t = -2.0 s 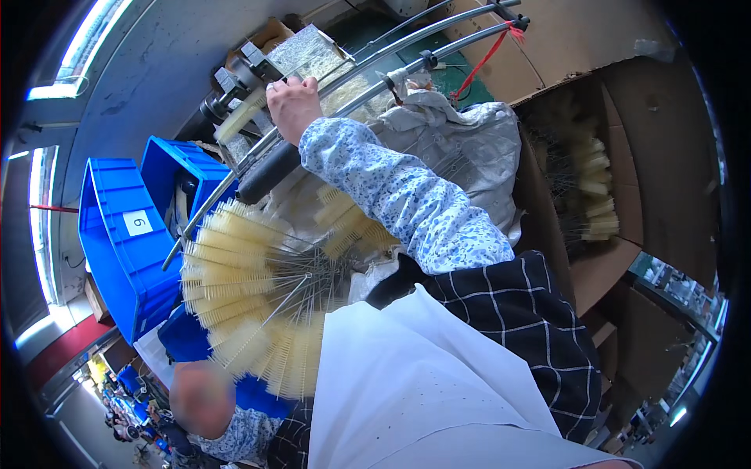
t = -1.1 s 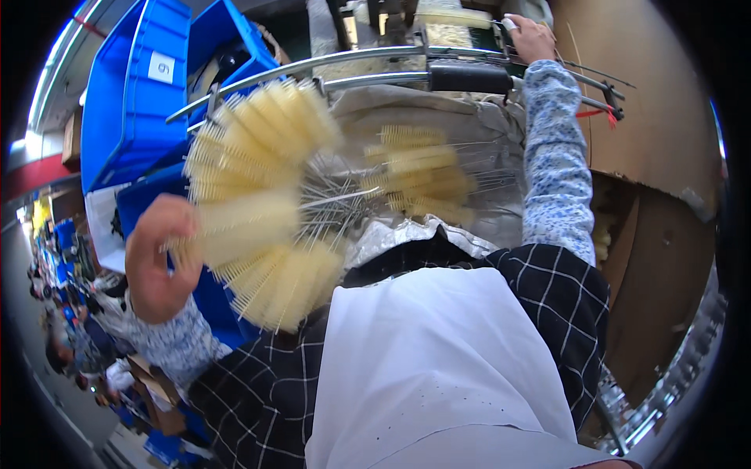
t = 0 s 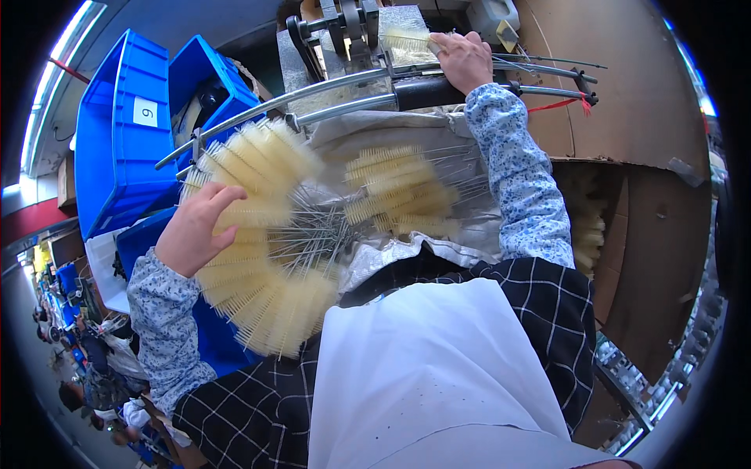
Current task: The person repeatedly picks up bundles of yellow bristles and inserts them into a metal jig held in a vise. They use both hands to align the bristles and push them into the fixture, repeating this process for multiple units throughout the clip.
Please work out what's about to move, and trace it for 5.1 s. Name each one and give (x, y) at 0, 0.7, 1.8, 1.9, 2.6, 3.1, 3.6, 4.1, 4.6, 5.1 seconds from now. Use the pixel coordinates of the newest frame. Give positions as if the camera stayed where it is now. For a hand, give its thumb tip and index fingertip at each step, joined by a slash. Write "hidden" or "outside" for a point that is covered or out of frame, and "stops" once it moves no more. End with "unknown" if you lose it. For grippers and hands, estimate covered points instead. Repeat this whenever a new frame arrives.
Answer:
yellow bristle brush with wire stem: (411, 41) (410, 36) (406, 34) (407, 33) (446, 102) (418, 69) (405, 41) (404, 41) (401, 36) (397, 35)
yellow bristle brush with wire stem: (252, 211) (249, 234) hidden hidden hidden hidden hidden hidden hidden hidden
left hand: (231, 229)/(240, 192) (219, 260)/(224, 222) (267, 188)/(279, 152) (281, 172)/(292, 135) (411, 103)/(396, 80) (386, 71)/(375, 76) (404, 107)/(395, 91) (405, 105)/(396, 90) (402, 104)/(395, 95) (402, 105)/(395, 98)
right hand: (439, 47)/(433, 37) (441, 43)/(426, 27) (424, 35)/(431, 40) (425, 35)/(432, 39) (469, 101)/(448, 115) (435, 78)/(426, 53) (428, 49)/(417, 36) (426, 46)/(412, 38) (408, 38)/(408, 36) (417, 38)/(406, 31)

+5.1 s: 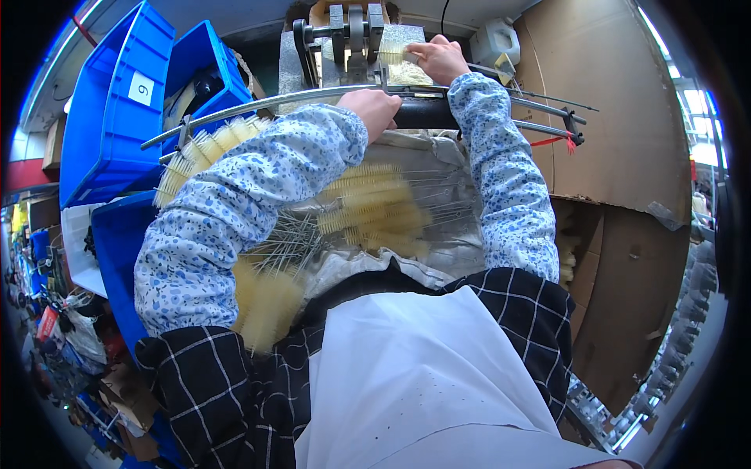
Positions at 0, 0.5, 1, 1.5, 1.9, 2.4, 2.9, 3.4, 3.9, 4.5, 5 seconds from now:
yellow bristle brush with wire stem: (398, 54) (418, 54) (397, 54) (342, 51) (352, 46) (421, 50) (419, 55) (418, 54) (475, 69) (380, 199) (380, 199)
yellow bristle brush with wire stem: hidden hidden (282, 159) (328, 182) (333, 193) (267, 203) (264, 217) (257, 215) (194, 233) (382, 81) (407, 55)
sliding jig carriage with black grip: (422, 113) (422, 113) (409, 113) (338, 108) (352, 103) (431, 109) stops
left hand: (390, 122)/(385, 115) (287, 137)/(303, 100) (265, 145)/(286, 133) (307, 175)/(337, 164) (310, 192)/(337, 178) (231, 219)/(255, 200) (230, 229)/(251, 217) (219, 229)/(238, 213) (134, 254)/(147, 230) (221, 198)/(240, 149) (201, 230)/(216, 208)
right hand: (416, 60)/(407, 51) (457, 74)/(467, 52) (439, 72)/(442, 56) (385, 67)/(386, 57) (391, 66)/(392, 54) (466, 63)/(465, 51) (483, 72)/(475, 63) (481, 67)/(472, 60) (532, 99)/(524, 89) (411, 109)/(406, 87) (435, 64)/(430, 52)

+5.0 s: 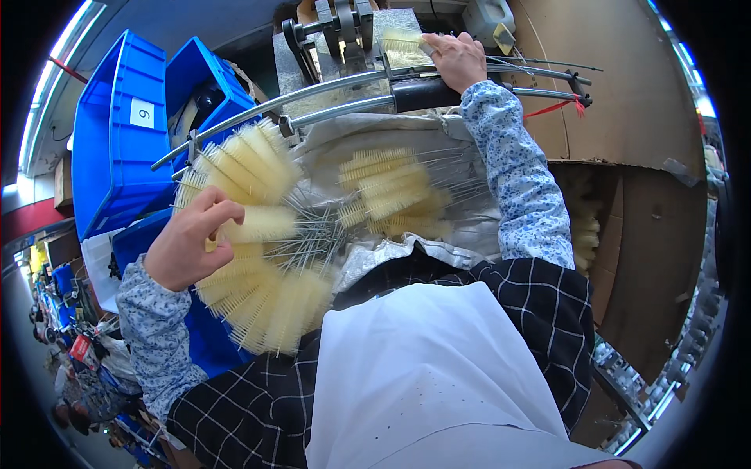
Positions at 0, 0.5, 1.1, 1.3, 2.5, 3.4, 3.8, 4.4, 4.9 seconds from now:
yellow bristle brush with wire stem: (402, 42) (404, 42) (401, 28) (411, 36) (327, 50) (414, 36) (411, 36) (453, 28) (464, 132)
yellow bristle brush with wire stem: (256, 224) (235, 226) (249, 229) (243, 232) (255, 226) (251, 200) (244, 214) (243, 206) (243, 206)
sliding jig carriage with black grip: (429, 94) (429, 94) (429, 94) (429, 94) (332, 113) (433, 98) stops
left hand: (224, 243)/(235, 220) (195, 248)/(202, 223) (210, 250)/(220, 223) (204, 253)/(212, 227) (213, 250)/(226, 220) (187, 215)/(189, 192) (207, 218)/(210, 203) (219, 218)/(228, 182) (462, 156)/(453, 137)
right hand: (432, 47)/(425, 36) (431, 47)/(426, 36) (424, 44)/(417, 20) (446, 49)/(453, 25) (373, 58)/(370, 49) (478, 42)/(471, 25) (470, 41)/(459, 29) (511, 41)/(500, 30) (525, 117)/(526, 104)

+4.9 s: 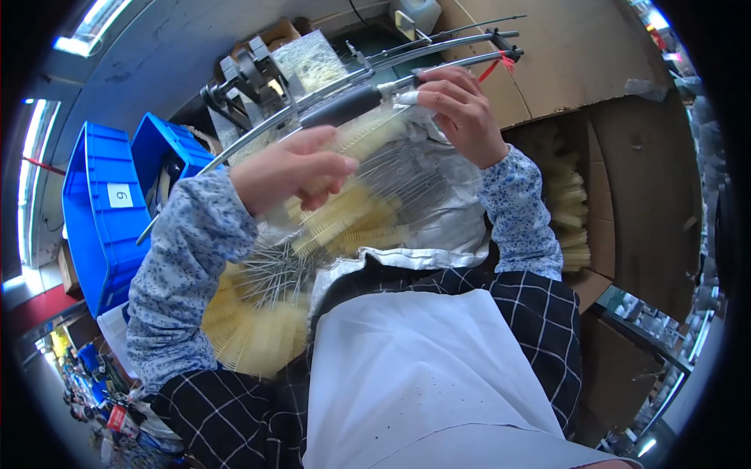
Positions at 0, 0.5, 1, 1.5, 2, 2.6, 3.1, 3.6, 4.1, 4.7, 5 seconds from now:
yellow bristle brush with wire stem: (366, 137) (423, 132) (440, 156) (447, 143) (441, 140) (446, 141) (355, 178) (325, 248) stops
yellow bristle brush with wire stem: (201, 263) (201, 263) (201, 263) (201, 263) (201, 263) (201, 263) (201, 263) (201, 263) (179, 297) (312, 66) (317, 70)
small metal snips on red cord: hidden (487, 93) (620, 206) (495, 143) (496, 137) (487, 133) (544, 118) (451, 115) hidden hidden hidden
left hand: (350, 166)/(350, 147) (416, 169)/(405, 146) (432, 186)/(418, 166) (436, 176)/(421, 143) (431, 170)/(418, 136) (433, 172)/(420, 138) (342, 209)/(337, 176) (198, 248)/(182, 210) (165, 315)/(165, 282) (186, 237)/(180, 198) (190, 247)/(180, 211)
right hand: (436, 95)/(427, 82) (550, 89)/(541, 80) (629, 192)/(622, 187) (496, 157)/(504, 153) (494, 152)/(498, 146) (488, 148)/(490, 144) (541, 123)/(539, 121) (427, 143)/(426, 127) (269, 244)/(246, 211) (337, 71)/(328, 64) (342, 67)/(332, 61)

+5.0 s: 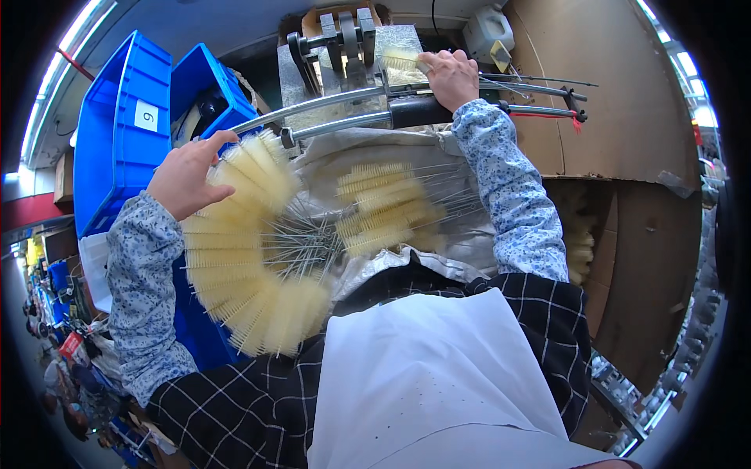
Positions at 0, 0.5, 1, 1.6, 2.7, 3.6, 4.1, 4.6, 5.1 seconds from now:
yellow bristle brush with wire stem: (401, 60) (396, 53) (410, 52) (352, 58) (412, 51) (390, 199) stops
yellow bristle brush with wire stem: hidden (230, 206) (205, 203) (215, 218) (236, 206) (407, 59) (399, 57) (399, 56) (394, 51)
yellow bristle brush with wire stem: hidden hidden hidden hidden hidden hidden (251, 196) (223, 203) (244, 199)
sliding jig carriage with black grip: (427, 111) (427, 111) (429, 111) (362, 118) (429, 109) stops
left hand: (228, 189)/(229, 147) (223, 211)/(229, 157) (174, 213)/(186, 150) (184, 232)/(199, 158) (205, 214)/(219, 145) (243, 180)/(249, 144) (224, 199)/(236, 178) (186, 209)/(201, 181) (204, 205)/(221, 178)
right hand: (429, 67)/(421, 57) (425, 60)/(410, 49) (448, 65)/(455, 48) (396, 69)/(394, 59) (466, 51)/(461, 44) (432, 69)/(419, 62) (424, 63)/(416, 53) (425, 63)/(416, 56) (421, 56)/(403, 46)

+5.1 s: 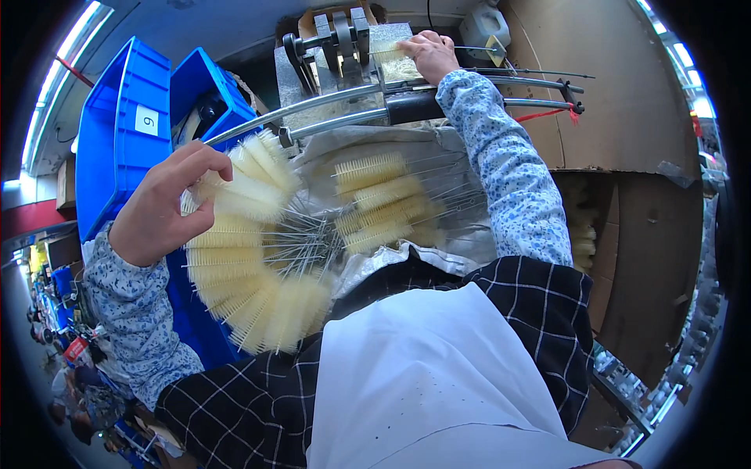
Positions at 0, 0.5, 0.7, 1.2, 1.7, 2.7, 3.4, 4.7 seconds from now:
yellow bristle brush with wire stem: (388, 50) (396, 50) (379, 53) (321, 64) (375, 54) hidden hidden hidden
yellow bristle brush with wire stem: (241, 196) (235, 191) (230, 191) (240, 197) (229, 196) (333, 143) (391, 58) (349, 59)
yellow bristle brush with wire stem: hidden hidden hidden hidden hidden hidden (272, 176) (246, 159)
sliding jig carriage with black grip: (425, 107) (417, 106) (395, 111) (326, 125) (389, 112) (419, 106) (419, 106) (360, 117)
left hand: (202, 202)/(218, 176) (196, 197)/(214, 166) (197, 198)/(215, 166) (207, 198)/(225, 172) (192, 205)/(207, 175) (310, 150)/(322, 112) (259, 180)/(269, 157) (222, 166)/(239, 134)
right hand: (414, 54)/(397, 45) (438, 62)/(439, 45) (420, 65)/(419, 48) (362, 73)/(361, 57) (418, 66)/(414, 52) (363, 162)/(341, 145) (415, 62)/(403, 54) (390, 69)/(390, 56)

